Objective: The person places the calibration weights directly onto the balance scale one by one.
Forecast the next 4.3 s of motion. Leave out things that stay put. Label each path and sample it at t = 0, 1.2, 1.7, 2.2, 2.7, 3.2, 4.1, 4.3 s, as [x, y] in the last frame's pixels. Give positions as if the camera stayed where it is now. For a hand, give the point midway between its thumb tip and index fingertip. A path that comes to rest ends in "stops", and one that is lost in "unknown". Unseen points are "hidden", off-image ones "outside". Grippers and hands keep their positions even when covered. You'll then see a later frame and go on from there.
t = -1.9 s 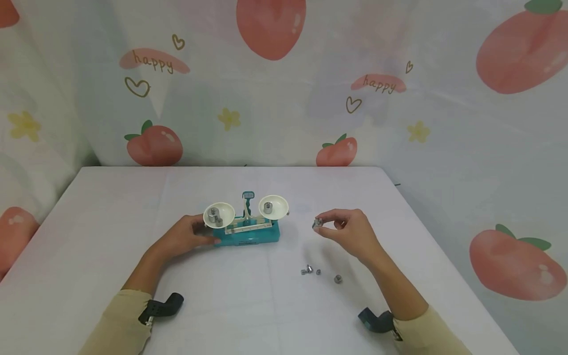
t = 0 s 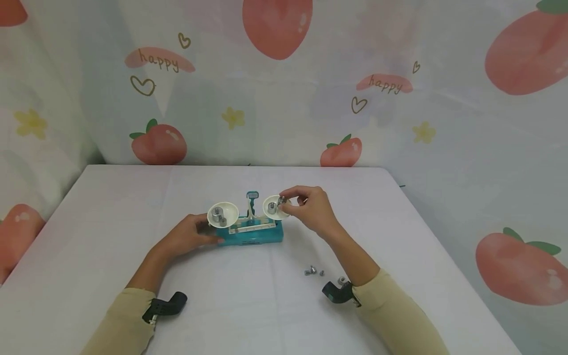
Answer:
right hand: [291, 201] [289, 200] [292, 199] [298, 201] [307, 213] [319, 234] [348, 274] [350, 277]

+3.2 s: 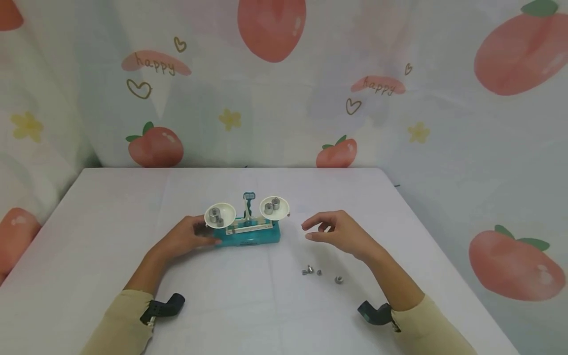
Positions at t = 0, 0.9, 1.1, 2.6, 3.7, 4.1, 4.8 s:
medium silver calibration weight: [338, 280] [338, 280] [338, 280] [339, 278] [333, 239] [324, 230] [299, 218]
right hand: [315, 234] [344, 273] [346, 276] [349, 280] [341, 241] [333, 232] [308, 219]

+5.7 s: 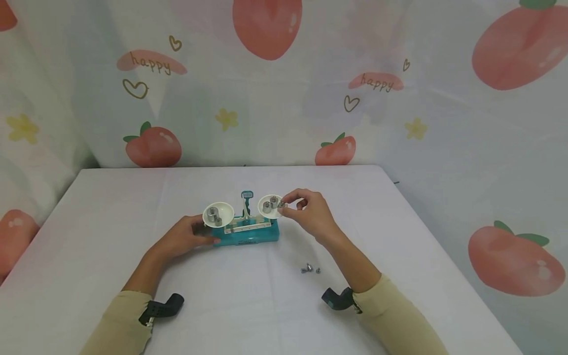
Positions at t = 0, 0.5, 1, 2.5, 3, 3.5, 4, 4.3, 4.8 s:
right hand: [291, 205] [289, 206] [287, 207] [293, 207] [302, 216] [312, 232] [320, 250] [324, 261] [326, 268]

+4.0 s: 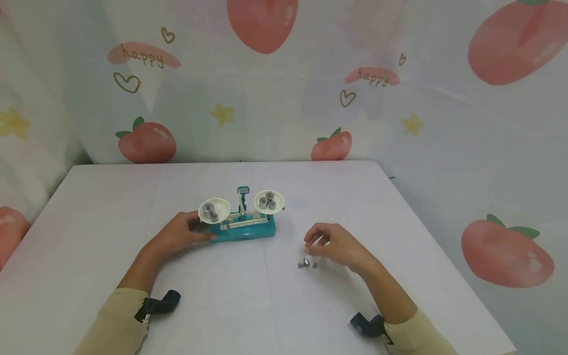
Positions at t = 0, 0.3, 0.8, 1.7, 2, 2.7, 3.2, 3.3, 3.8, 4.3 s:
tiny silver calibration weight: [314, 265] [314, 265] [315, 265] [313, 256] [312, 241] [287, 204] [278, 199] stops
right hand: [316, 246] [320, 257] [322, 264] [322, 255] [320, 241] [297, 204] [288, 197] stops

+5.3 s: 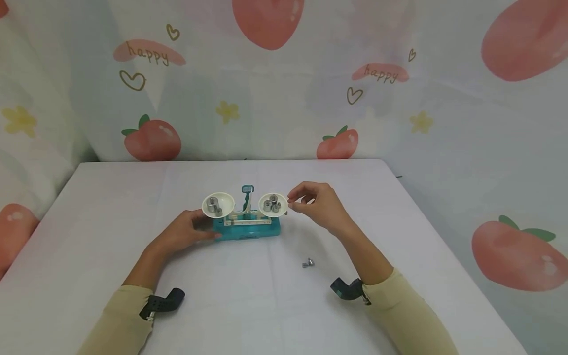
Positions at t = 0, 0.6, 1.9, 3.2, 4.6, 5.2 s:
small shiny calibration weight: [311, 262] [311, 262] [311, 262] [311, 261] [308, 230] [297, 209]
right hand: [300, 201] [299, 207] [323, 251] [324, 263] [314, 233] [304, 210]

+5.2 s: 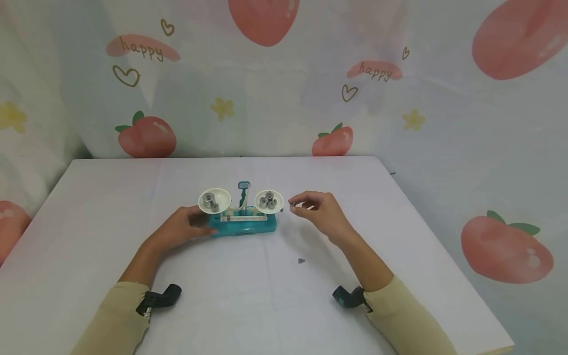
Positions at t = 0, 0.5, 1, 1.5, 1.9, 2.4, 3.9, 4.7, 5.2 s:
small shiny calibration weight: [293, 206] [280, 202] stops
right hand: [300, 206] [289, 201] [287, 203] [287, 202] [287, 202] [290, 204] [318, 256] [315, 257] [316, 251]

